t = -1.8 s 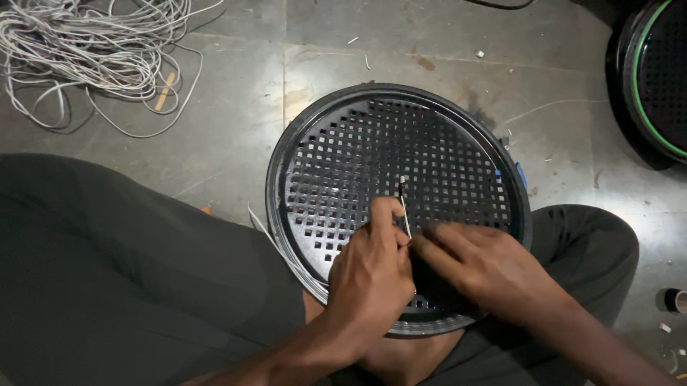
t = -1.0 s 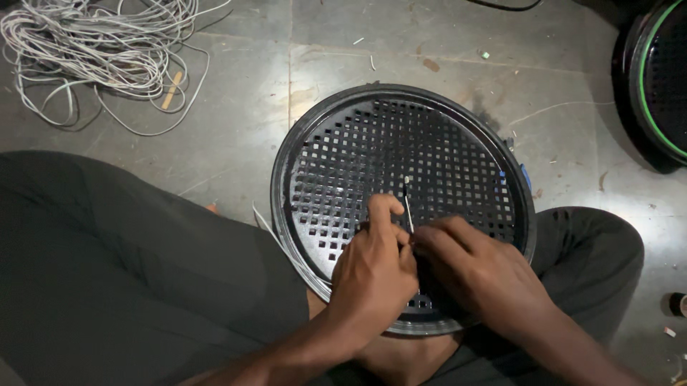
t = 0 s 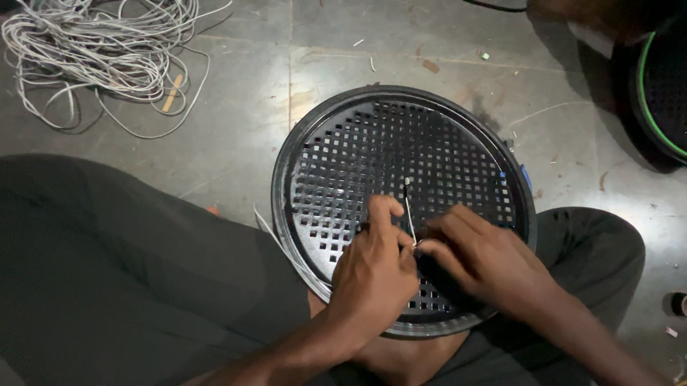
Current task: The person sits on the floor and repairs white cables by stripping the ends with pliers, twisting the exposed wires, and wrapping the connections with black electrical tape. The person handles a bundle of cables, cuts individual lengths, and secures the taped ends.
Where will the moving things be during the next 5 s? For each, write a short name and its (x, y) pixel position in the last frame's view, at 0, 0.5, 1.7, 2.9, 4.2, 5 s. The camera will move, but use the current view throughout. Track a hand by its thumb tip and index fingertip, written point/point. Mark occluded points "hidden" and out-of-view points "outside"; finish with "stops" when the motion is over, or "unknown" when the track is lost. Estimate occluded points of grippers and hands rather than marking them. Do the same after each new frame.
left hand: (408, 253)/(395, 210) (405, 239)/(384, 200) (401, 237)/(385, 203) (419, 256)/(386, 226) (414, 238)/(383, 210) (420, 238)/(418, 242)
right hand: (432, 248)/(439, 236) (440, 238)/(425, 241) (420, 250)/(419, 252) (426, 260)/(419, 267) (425, 241)/(425, 253) (424, 243)/(424, 253)

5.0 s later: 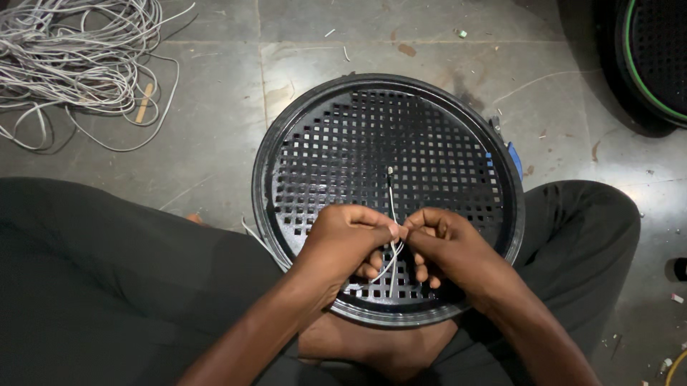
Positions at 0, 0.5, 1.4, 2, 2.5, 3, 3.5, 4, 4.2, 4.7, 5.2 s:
short white cable: (397, 241) (393, 240) (390, 237) (394, 236) (389, 240) (383, 234) (356, 222) (391, 227) stops
roll of black electrical tape: hidden hidden hidden hidden hidden hidden hidden hidden outside (348, 142) (377, 113)
left hand: (395, 227)/(395, 232) (384, 228)/(389, 235) (390, 225)/(381, 230) (386, 227)/(382, 233) (384, 230)/(378, 235) (386, 222)/(374, 228) (343, 205)/(340, 205) (364, 206)/(360, 209) (422, 216)/(418, 208) (346, 186)/(349, 117) (379, 128)/(381, 93)
right hand: (403, 232)/(403, 242) (402, 234)/(398, 243) (396, 228)/(396, 232) (410, 232)/(397, 236) (395, 232)/(391, 246) outside outside outside outside (361, 191)/(357, 165) (381, 156)/(376, 132)

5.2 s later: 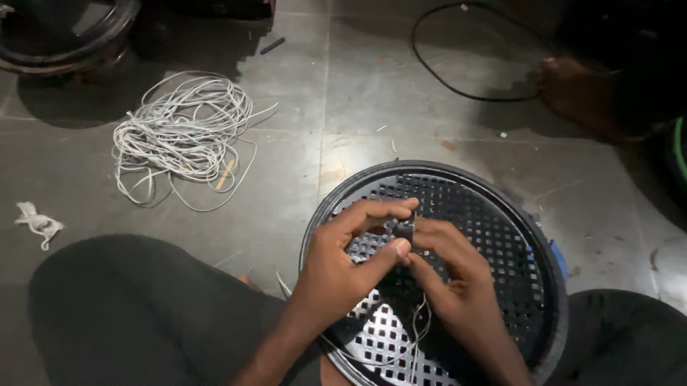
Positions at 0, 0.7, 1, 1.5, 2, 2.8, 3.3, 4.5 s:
round black perforated speaker grille: (433, 287) (433, 287) (433, 287) (433, 287) (433, 287) (433, 287) (433, 287) (476, 332)
roll of black electrical tape: (404, 225) (392, 235) (384, 239) (404, 231) (426, 249) (403, 246) (437, 258) hidden
left hand: (402, 245)/(406, 213) (385, 242)/(387, 223) (357, 210)/(364, 209) (402, 254)/(392, 236) (431, 279)/(422, 254) (412, 252)/(408, 246) (473, 279)/(466, 265) (351, 222)/(343, 206)
right hand: (406, 261)/(403, 238) (401, 269)/(397, 246) (402, 272)/(394, 260) (420, 248)/(418, 221) (445, 239)/(440, 239) (423, 247)/(451, 231) (471, 238)/(496, 235) (646, 378)/(667, 378)

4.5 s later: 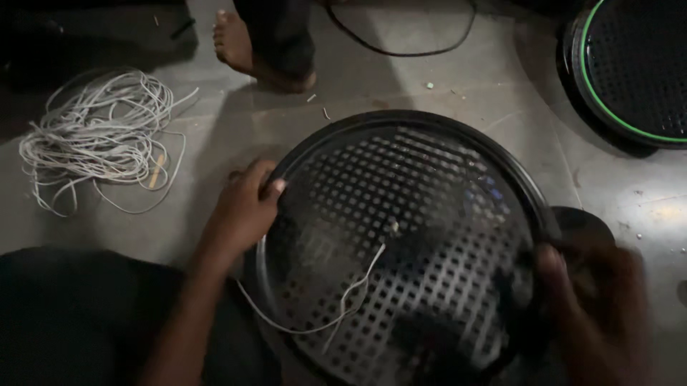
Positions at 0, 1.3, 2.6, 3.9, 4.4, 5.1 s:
round black perforated speaker grille: (406, 255) (365, 376) stops
short white cable: (355, 295) (333, 381) outside outside outside outside
left hand: (283, 183)/(275, 171) outside/(300, 378) outside outside outside outside
right hand: (541, 259)/(560, 257) (353, 376)/(352, 345) outside/(338, 378) outside outside/(341, 382) (352, 384)/(348, 367)

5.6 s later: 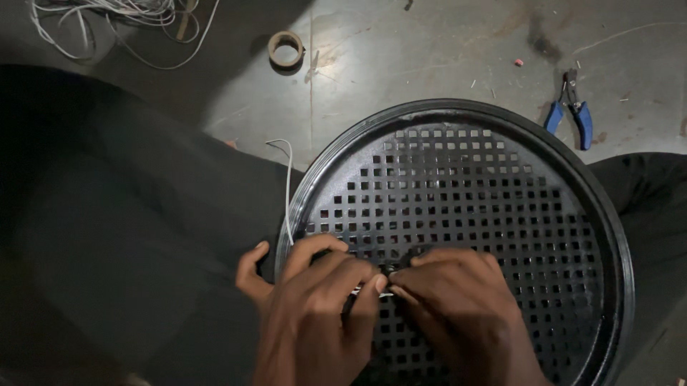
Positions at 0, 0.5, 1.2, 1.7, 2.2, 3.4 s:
left hand: (369, 277)/(369, 292) (352, 300)/(366, 290) (368, 287)/(370, 294) (367, 294)/(368, 284) (373, 291)/(371, 282) (364, 298)/(378, 297)
right hand: (401, 299)/(398, 277) (401, 304)/(398, 290) (406, 308)/(402, 297) (398, 282)/(400, 262) (399, 293)/(401, 284) (404, 290)/(401, 265)

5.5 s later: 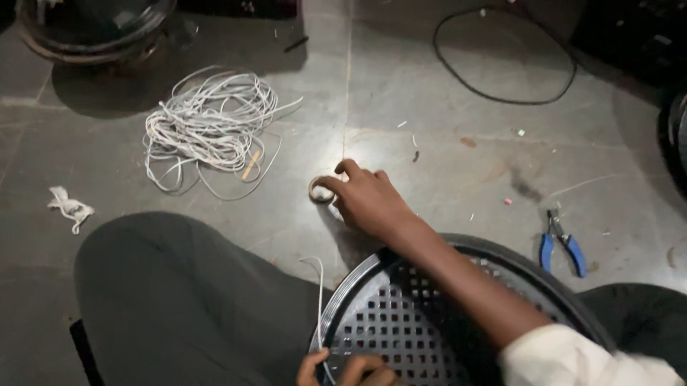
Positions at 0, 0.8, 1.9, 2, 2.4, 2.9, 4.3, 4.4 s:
roll of black electrical tape: (322, 190) (446, 257) (442, 244) (443, 245) (441, 249) (431, 246) (367, 243) (371, 242)
right hand: (339, 201)/(319, 183) (445, 276)/(454, 251) (476, 250)/(483, 239) (473, 252)/(488, 237) (471, 258)/(464, 238) (477, 261)/(474, 249) outside outside

